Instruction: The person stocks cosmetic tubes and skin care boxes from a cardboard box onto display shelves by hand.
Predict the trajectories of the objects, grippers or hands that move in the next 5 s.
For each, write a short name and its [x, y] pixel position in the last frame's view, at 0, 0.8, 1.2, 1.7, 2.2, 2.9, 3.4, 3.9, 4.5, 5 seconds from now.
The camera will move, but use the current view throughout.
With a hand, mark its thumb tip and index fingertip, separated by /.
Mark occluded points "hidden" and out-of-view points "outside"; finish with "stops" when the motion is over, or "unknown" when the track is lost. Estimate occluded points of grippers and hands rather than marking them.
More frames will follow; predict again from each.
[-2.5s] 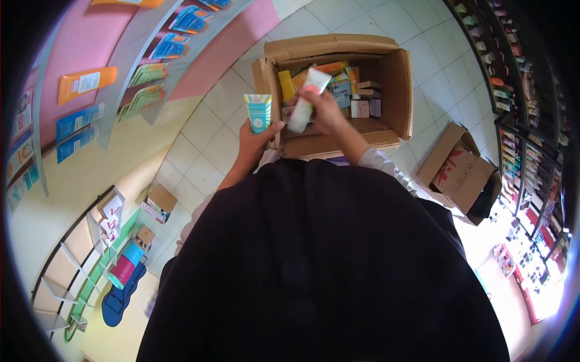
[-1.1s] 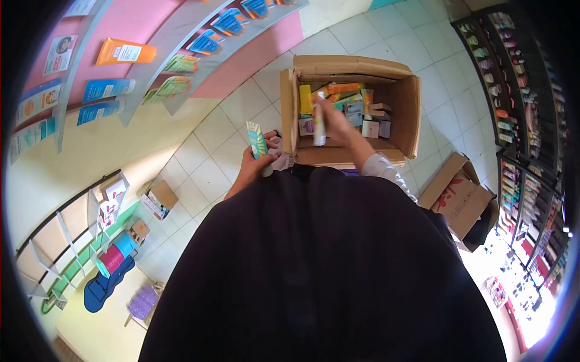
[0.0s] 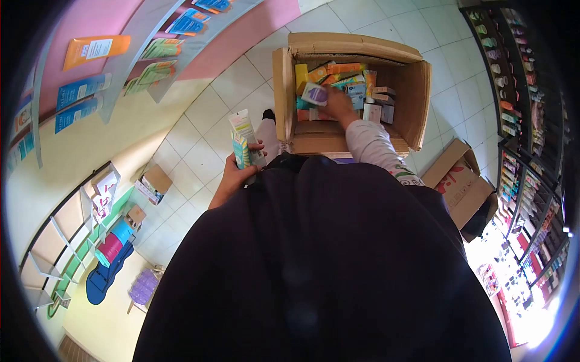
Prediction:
teal tube with yellow stripes: [241, 152] [239, 149] [206, 157] [160, 168] [145, 165] [122, 141] [124, 152] [115, 152] stops
white tube with pink circle: [243, 129] [238, 121] [202, 124] [154, 134] [144, 132] [135, 84] outside outside [83, 26] outside
white tube with pink circle: [319, 115] [324, 115] [341, 59] [118, 13] [119, 8] [115, 13] stops
purple and white box: [314, 94] [332, 97] stops
left hand: [258, 169]/[261, 147] [253, 170]/[254, 144] [228, 175]/[223, 145] [177, 184]/[167, 154] [161, 179]/[154, 151] [134, 156]/[132, 112] [140, 161]/[136, 149] [119, 159]/[122, 146] [129, 164]/[124, 143] unknown
right hand: [323, 108]/[327, 88] [324, 118]/[333, 110] [340, 84]/[338, 68] [126, 25]/[125, 7] [135, 16]/[130, 0] [144, 119]/[148, 89] [142, 10]/outside [146, 5]/outside unknown

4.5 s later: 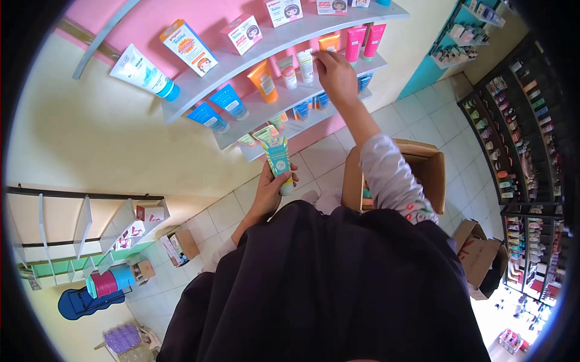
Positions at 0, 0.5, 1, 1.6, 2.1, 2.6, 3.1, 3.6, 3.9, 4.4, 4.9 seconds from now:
teal tube with yellow stripes: [279, 163] [271, 164] [264, 165] [250, 157] hidden hidden [73, 45] hidden hidden hidden [65, 38]
purple and white box: [380, 186] [380, 186] [380, 186] [380, 186] [380, 186] [380, 186] [380, 186] [380, 186] [380, 186] [375, 184] [398, 168]
right hand: [319, 62]/[318, 56] [307, 51]/[307, 47] [303, 54]/[306, 40] [312, 66]/[316, 63] [307, 134]/[304, 125] [341, 136]/[337, 128] [430, 147]/[427, 139] [448, 170]/[446, 168] [413, 178]/[411, 179] [381, 183]/[380, 177] [396, 175]/[398, 168]

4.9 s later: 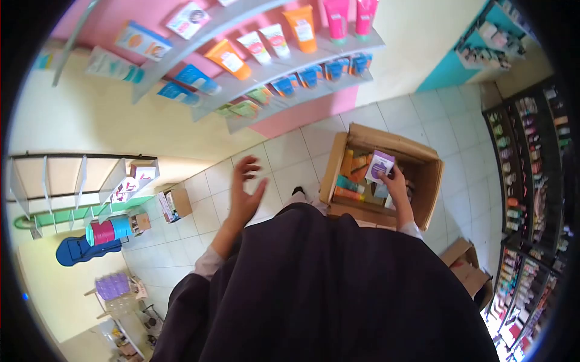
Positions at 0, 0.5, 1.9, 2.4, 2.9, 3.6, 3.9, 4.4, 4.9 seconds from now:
purple and white box: [381, 167] [257, 121] hidden hidden hidden hidden hidden hidden hidden
yellow sunscreen tube: [347, 163] [347, 163] [347, 163] [347, 163] [347, 163] [363, 172] [346, 153] [241, 138] [184, 140]
left hand: [266, 181]/[253, 157] [266, 147]/[260, 126] [168, 135]/[148, 111] [204, 139]/[191, 112] [274, 165]/[269, 138] [287, 169]/[286, 145] [301, 170]/[302, 133] [255, 145]/[255, 141] [208, 150]/[208, 141]
right hand: [377, 174]/[382, 166] [259, 145]/[291, 92] unknown

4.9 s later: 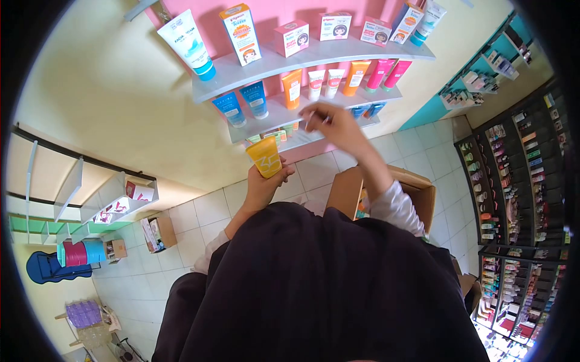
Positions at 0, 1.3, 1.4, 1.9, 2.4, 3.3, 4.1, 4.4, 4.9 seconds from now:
yellow sunscreen tube: [266, 157] outside outside outside outside hidden hidden hidden hidden
left hand: [289, 170]/[286, 162] outside outside outside outside unknown
right hand: [305, 126]/[303, 114] outside outside outside outside unknown

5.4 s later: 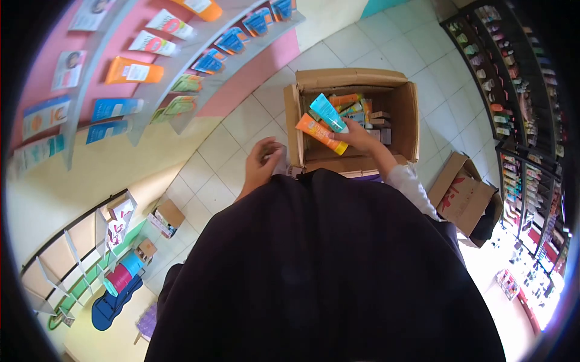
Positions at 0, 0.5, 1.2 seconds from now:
teal tube with yellow stripes: [328, 113] [243, 86] hidden
orange tube with yellow cap: [321, 134] [158, 165] [101, 224]
left hand: [279, 154]/[273, 136] [175, 151]/[186, 141] [109, 211]/[114, 194]
right hand: [328, 137]/[330, 123] [245, 104]/[239, 80] unknown

